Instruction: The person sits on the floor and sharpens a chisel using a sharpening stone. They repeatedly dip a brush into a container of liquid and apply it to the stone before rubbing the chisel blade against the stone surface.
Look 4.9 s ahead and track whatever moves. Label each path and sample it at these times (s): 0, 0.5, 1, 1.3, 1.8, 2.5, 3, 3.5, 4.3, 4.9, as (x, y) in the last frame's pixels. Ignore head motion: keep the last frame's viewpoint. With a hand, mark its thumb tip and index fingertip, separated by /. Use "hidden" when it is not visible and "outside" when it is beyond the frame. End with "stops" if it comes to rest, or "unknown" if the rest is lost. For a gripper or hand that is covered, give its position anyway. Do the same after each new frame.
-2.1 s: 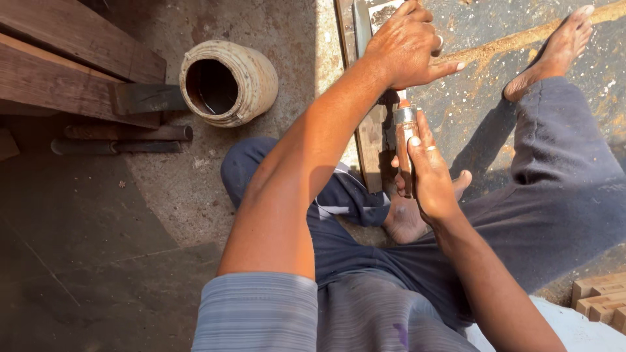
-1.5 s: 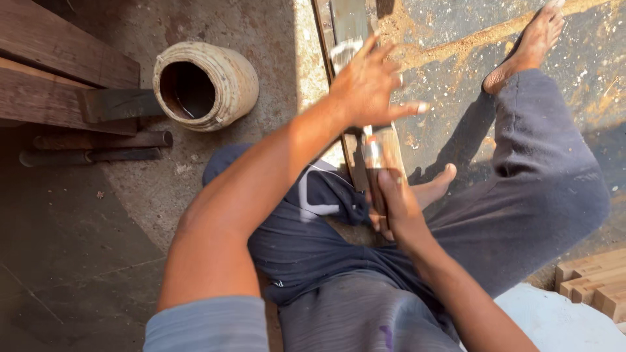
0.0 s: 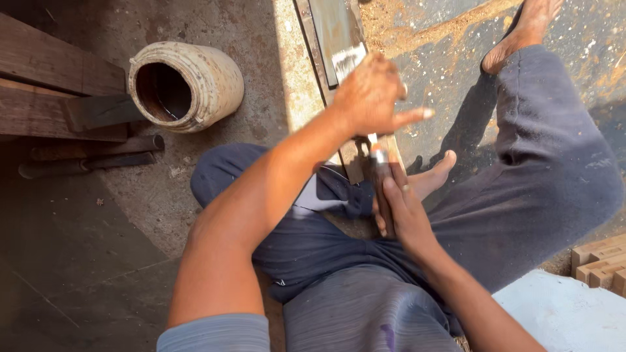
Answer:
wide chisel with red neck and wooden handle: (373, 139) (383, 157) (383, 156) (369, 99) (362, 118) (359, 180) (373, 176) (375, 139) (384, 109) (355, 99)
left hand: (430, 116)/(394, 100) (434, 131)/(400, 115) (436, 131)/(402, 116) (431, 65)/(395, 51) (422, 100)/(390, 83) (407, 165)/(380, 141) (426, 152)/(393, 133) (427, 119)/(393, 101) (441, 80)/(405, 67) (412, 72)/(394, 40)
right hand: (387, 178)/(387, 155) (399, 195)/(396, 173) (398, 196)/(395, 174) (400, 152)/(382, 152) (381, 169)/(376, 163) (377, 220)/(377, 196) (386, 208)/(385, 179) (389, 183)/(394, 154) (402, 156)/(396, 131) (370, 156)/(377, 123)

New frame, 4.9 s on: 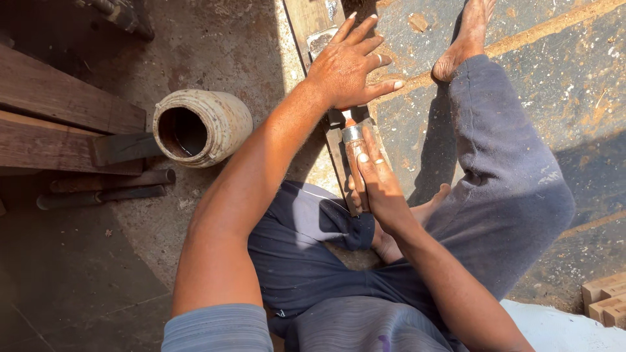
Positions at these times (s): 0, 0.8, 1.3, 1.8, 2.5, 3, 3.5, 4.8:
wide chisel with red neck and wooden handle: (347, 115) (350, 145) (359, 175) (358, 139) (372, 173) (369, 178) (359, 178) (354, 126)
left hand: (398, 89)/(380, 63) (402, 126)/(382, 96) (409, 161)/(392, 131) (412, 118)/(385, 101) (423, 140)/(390, 129) (416, 145)/(384, 134) (405, 149)/(379, 131) (404, 109)/(381, 90)
right hand: (363, 166)/(368, 137) (366, 199)/(354, 209) (374, 218)/(359, 235) (377, 192)/(370, 184) (385, 206)/(382, 192) (384, 203)/(381, 190) (374, 206)/(374, 189) (373, 181)/(375, 159)

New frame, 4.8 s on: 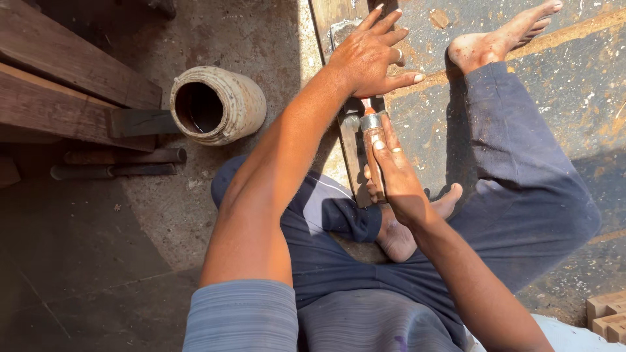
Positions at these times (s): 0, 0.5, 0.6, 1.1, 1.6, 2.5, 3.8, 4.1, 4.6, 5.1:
wide chisel with red neck and wooden handle: (367, 104) (374, 83) (380, 119) (387, 132) (441, 257) outside outside outside outside outside
grey rectangular sharpening stone: (339, 41) (339, 41) (339, 41) (339, 41) (339, 41) (345, 65) (300, 97) stops
wooden plank with notched end: (344, 64) (344, 64) (344, 64) (344, 64) (344, 64) (344, 64) (344, 64) (350, 79) (349, 72) (376, 68)
left hand: (420, 86)/(396, 67) (433, 57)/(406, 54) unknown
right hand: (383, 159)/(385, 139) (389, 137)/(392, 116) (392, 158)/(389, 135) (413, 170)/(404, 144) (419, 331)/(421, 276) outside/(620, 301) outside outside outside outside

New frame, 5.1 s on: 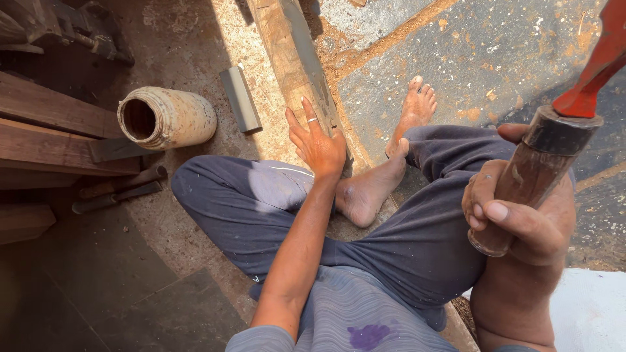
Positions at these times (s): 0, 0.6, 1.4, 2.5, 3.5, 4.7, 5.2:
wide chisel with red neck and wooden handle: (589, 83) (575, 79) (566, 82) (531, 116) (403, 131) (471, 127) (451, 68)
grey rectangular sharpening stone: (241, 100) (241, 100) (241, 100) (241, 100) (251, 138) (242, 79) (244, 43)
wooden plank with notched end: (293, 64) (300, 62) (298, 61) (275, 74) (257, 65) stops
left hand: (336, 132)/(302, 97) (346, 121)/(304, 88) (345, 122)/(300, 91) (308, 146)/(278, 120) (260, 149)/(222, 142) (259, 100)/(231, 98) (264, 56)/(232, 53)
right hand: (491, 202)/(504, 133) (477, 189)/(498, 129) (470, 191)/(491, 132) (459, 233)/(477, 159) (417, 259)/(385, 184) (435, 262)/(430, 181) (409, 195)/(419, 131)

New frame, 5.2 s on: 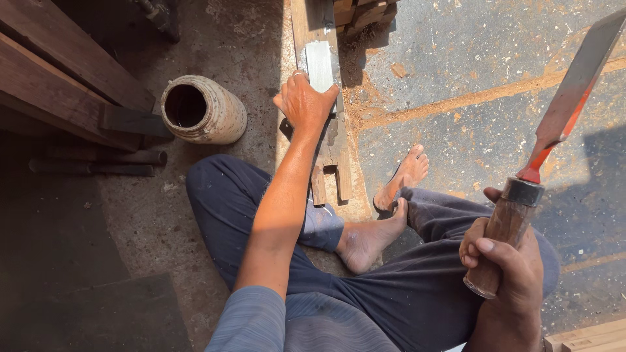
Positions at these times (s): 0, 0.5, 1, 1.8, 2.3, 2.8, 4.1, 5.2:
wide chisel with red neck and wooden handle: (540, 154) (452, 138) (432, 189) (397, 202) (307, 152) (273, 131) (283, 129) (301, 130)
dirty white plastic jar: (204, 110) (204, 110) (204, 110) (197, 111) (221, 109) (227, 106) (242, 106) (197, 107)
left hand: (335, 89)/(306, 76) (256, 103)/(214, 81) (191, 98)/(149, 83) (226, 132)/(168, 89) (248, 134)/(197, 94) (255, 140)/(226, 95) (276, 143)/(266, 103) (197, 127)/(140, 94)
right hand: (484, 240)/(487, 192) (415, 206)/(442, 183) (396, 247)/(403, 199) (378, 249)/(380, 207) (334, 189)/(332, 150) (294, 159)/(296, 126) (303, 154)/(301, 127) (318, 173)/(327, 139)

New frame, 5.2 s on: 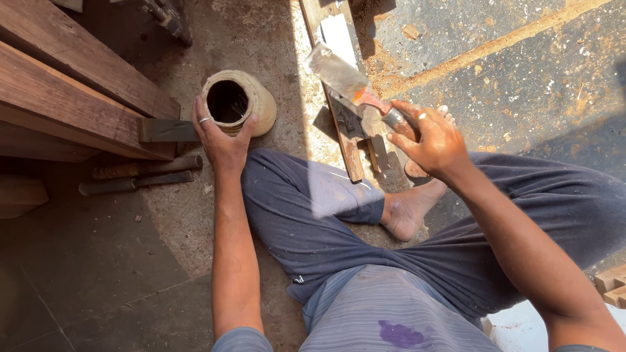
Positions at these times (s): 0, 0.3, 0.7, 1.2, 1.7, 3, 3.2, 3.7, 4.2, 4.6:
wide chisel with red neck and wooden handle: (369, 99) (394, 83) (412, 81) (427, 80) (412, 90) (395, 123) (375, 133) (371, 122) (371, 83) (373, 104)
left hand: (258, 116)/(199, 94) (214, 143)/(200, 138) (220, 180)/(224, 177) (282, 173)/(255, 152) (367, 163)/(339, 136) (353, 149)/(335, 123) (365, 133)/(358, 108) (408, 101)/(401, 91) (410, 53)/(394, 51) (416, 74)/(395, 74)
right hand: (392, 139)/(397, 103) (419, 119)/(419, 88) (442, 117)/(451, 91) (459, 125)/(467, 102) (418, 136)/(439, 110) (399, 167)/(400, 170) (377, 173)/(381, 171) (386, 149)/(385, 140) (388, 106)/(389, 104) (391, 115)/(391, 110)

